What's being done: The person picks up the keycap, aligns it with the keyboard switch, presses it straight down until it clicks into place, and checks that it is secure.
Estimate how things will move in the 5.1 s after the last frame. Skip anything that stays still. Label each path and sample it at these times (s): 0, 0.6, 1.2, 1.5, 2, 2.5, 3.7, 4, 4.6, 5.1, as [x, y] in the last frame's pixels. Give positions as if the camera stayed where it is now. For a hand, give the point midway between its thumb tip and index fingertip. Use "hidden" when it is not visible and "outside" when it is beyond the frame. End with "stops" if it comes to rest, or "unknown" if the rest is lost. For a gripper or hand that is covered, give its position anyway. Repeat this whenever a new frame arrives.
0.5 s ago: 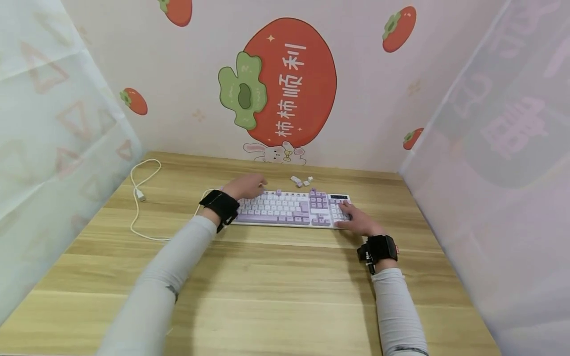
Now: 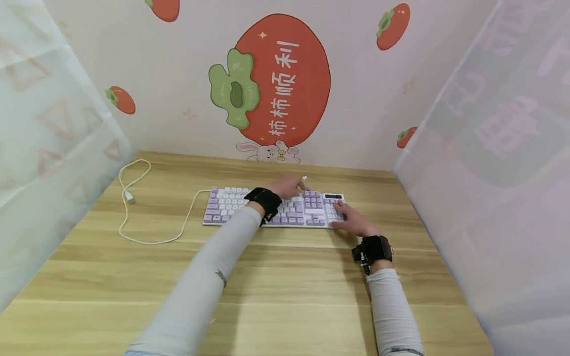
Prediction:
purple keycap: hidden hidden hidden [299, 176] [300, 172] [294, 179] [274, 187] [266, 190] [263, 192] [261, 194]
left hand: [298, 190] [303, 194] [296, 183] [300, 178] [300, 172] [295, 183] [271, 188] [263, 189] [259, 193] [257, 195]

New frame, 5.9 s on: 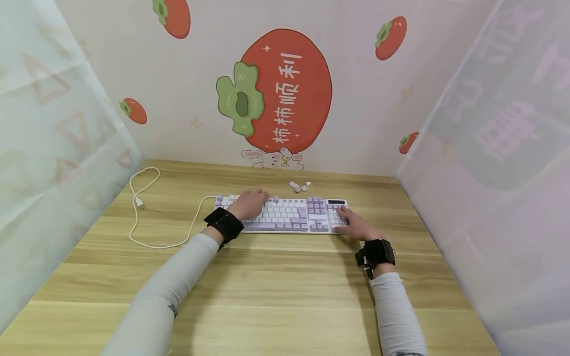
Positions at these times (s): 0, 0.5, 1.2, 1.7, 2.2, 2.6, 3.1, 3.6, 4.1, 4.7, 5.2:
purple keycap: [297, 189] [297, 189] [297, 189] [298, 190] [298, 191] [298, 192] [300, 180] [300, 177] [283, 179] [272, 196] [271, 198]
left hand: [261, 200] [259, 202] [288, 196] [290, 200] [291, 199] [294, 197] [301, 184] [300, 180] [283, 183] [269, 195] [268, 197]

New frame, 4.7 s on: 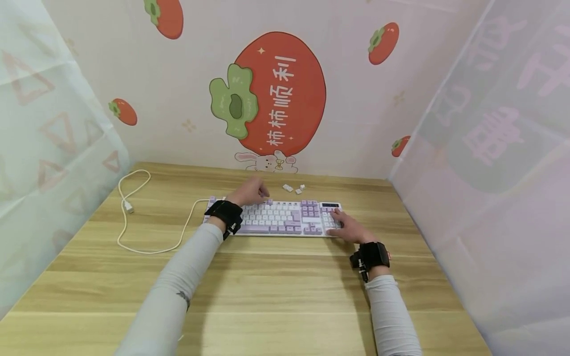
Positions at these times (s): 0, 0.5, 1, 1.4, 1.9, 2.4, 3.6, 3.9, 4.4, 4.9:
white keycap: [298, 191] [298, 191] [298, 191] [298, 191] [298, 191] [298, 191] [299, 188] [299, 188] [304, 181] [295, 175]
left hand: [263, 197] [262, 199] [266, 199] [265, 198] [262, 203] [265, 202] [294, 198] [297, 187] [303, 183] [297, 176]

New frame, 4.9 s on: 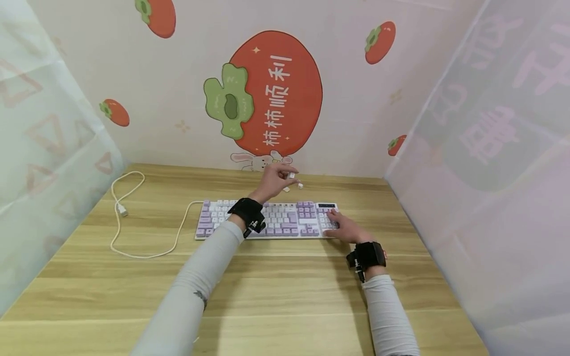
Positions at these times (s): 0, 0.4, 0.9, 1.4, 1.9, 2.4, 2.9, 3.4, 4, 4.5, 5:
white keycap: [291, 176] [285, 186] [289, 203] [290, 203] [288, 201] [286, 203] [288, 203] [289, 203] hidden hidden hidden
left hand: [294, 177] [286, 188] [284, 205] [286, 203] [283, 204] stops

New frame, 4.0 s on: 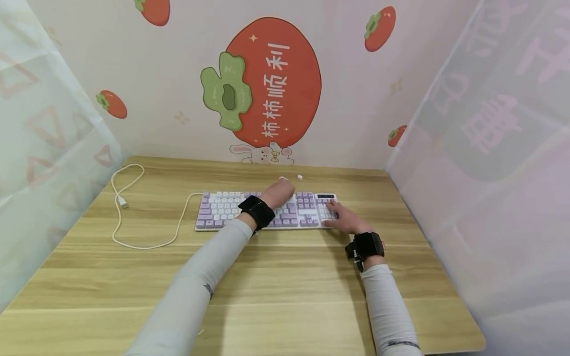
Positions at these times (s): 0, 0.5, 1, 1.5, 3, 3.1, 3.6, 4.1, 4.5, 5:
white keycap: [282, 178] [282, 178] [282, 178] [282, 178] hidden hidden [278, 182] [279, 179] [281, 180] [289, 190]
left hand: [283, 196] [278, 194] [280, 196] [279, 197] [284, 187] [283, 187] [274, 183] [280, 181] [280, 180] [287, 188]

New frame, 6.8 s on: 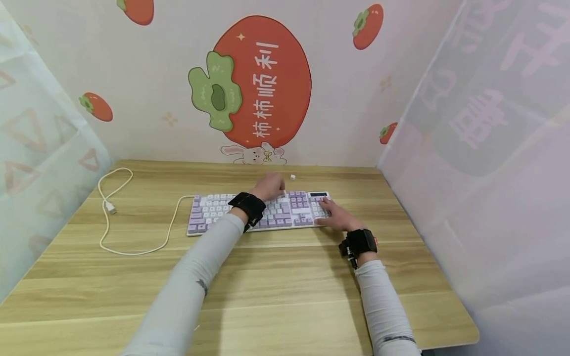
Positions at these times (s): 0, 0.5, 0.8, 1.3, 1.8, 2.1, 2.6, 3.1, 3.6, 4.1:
left hand: [278, 193] [280, 194] [280, 194] [279, 191] [276, 198] [275, 201] [284, 186] [290, 184] [280, 182] [281, 176]

